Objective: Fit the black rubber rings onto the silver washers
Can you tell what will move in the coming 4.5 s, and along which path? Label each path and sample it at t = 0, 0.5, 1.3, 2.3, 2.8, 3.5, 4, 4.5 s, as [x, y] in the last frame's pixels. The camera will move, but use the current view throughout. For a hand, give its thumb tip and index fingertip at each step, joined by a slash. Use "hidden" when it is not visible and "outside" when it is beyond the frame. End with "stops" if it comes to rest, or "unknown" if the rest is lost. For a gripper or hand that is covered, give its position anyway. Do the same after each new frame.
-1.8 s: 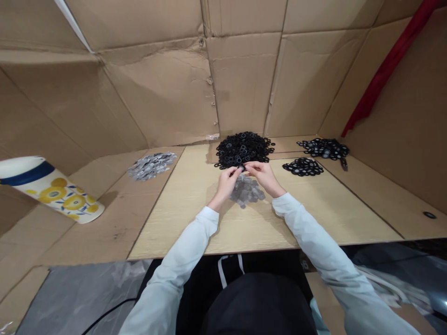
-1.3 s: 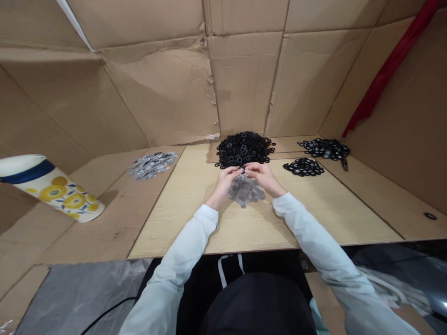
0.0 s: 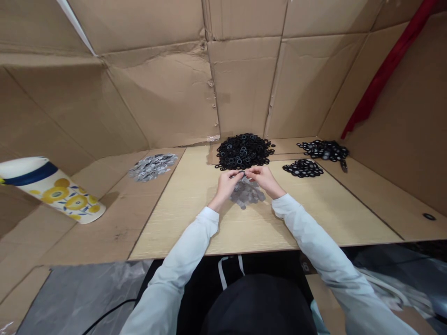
black rubber ring: [243, 172] [243, 172] [245, 172] [245, 172] [246, 172] [245, 175] [266, 181] [267, 181]
silver washer: [243, 173] [243, 173] [245, 173] hidden hidden hidden [266, 181] [267, 181]
left hand: [243, 174]/[244, 176] [244, 174]/[245, 176] [244, 173]/[244, 170] [243, 173]/[245, 173] [243, 173]/[244, 173] [244, 174]/[242, 176] [238, 179]/[235, 167] [241, 179]/[239, 166]
right hand: [245, 173]/[244, 175] [244, 174]/[245, 176] [245, 169]/[246, 173] [245, 174]/[244, 175] [246, 172]/[245, 174] [244, 176]/[245, 180] [269, 179]/[269, 177] [240, 185]/[236, 178]

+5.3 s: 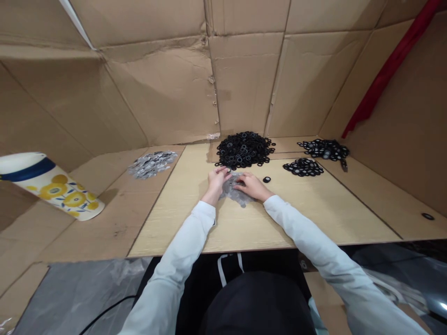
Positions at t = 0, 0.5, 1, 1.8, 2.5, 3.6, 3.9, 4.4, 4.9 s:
black rubber ring: [228, 171] [234, 174] [243, 175] [243, 173] [244, 173] [242, 172] stops
left hand: [229, 170]/[227, 168] [235, 173]/[235, 171] [246, 177]/[245, 175] [244, 175]/[245, 172] [246, 173]/[245, 172] [243, 167]/[241, 175] [242, 169]/[238, 176] [242, 167]/[243, 173] [241, 169]/[241, 177]
right hand: [235, 186]/[236, 182] [241, 178]/[240, 178] [243, 179]/[247, 176] [242, 175]/[246, 174] [243, 173]/[248, 167] stops

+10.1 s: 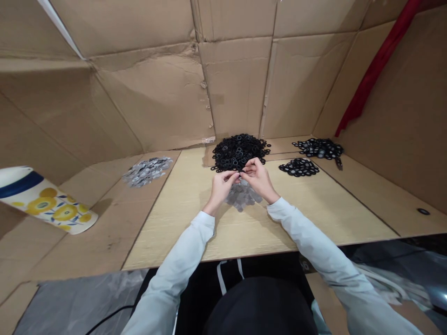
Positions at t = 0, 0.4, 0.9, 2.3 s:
black rubber ring: [240, 174] [237, 169] [239, 172] [257, 166]
silver washer: [240, 174] [237, 169] [239, 172] [257, 166]
right hand: [240, 173]/[247, 167] [240, 174]/[245, 165] [241, 174]/[241, 171] [259, 170]/[255, 166]

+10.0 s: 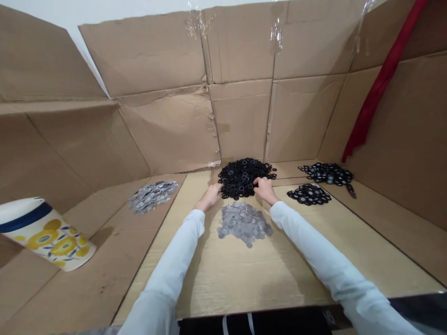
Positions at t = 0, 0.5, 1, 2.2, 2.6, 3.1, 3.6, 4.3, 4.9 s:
left hand: [220, 194]/[225, 187] [225, 190]/[229, 188] [224, 189]/[229, 186] [233, 191]/[232, 186] [234, 192]/[234, 187] [233, 191]/[231, 187] [230, 190]/[228, 187] [228, 192]/[227, 187] [232, 189]/[229, 187]
right hand: [256, 190]/[253, 185] [252, 192]/[248, 185] [253, 190]/[250, 186] [249, 193]/[245, 190] [248, 192]/[245, 191] [245, 189]/[241, 186] [243, 192]/[239, 191] [242, 195]/[239, 191] [243, 189]/[241, 184]

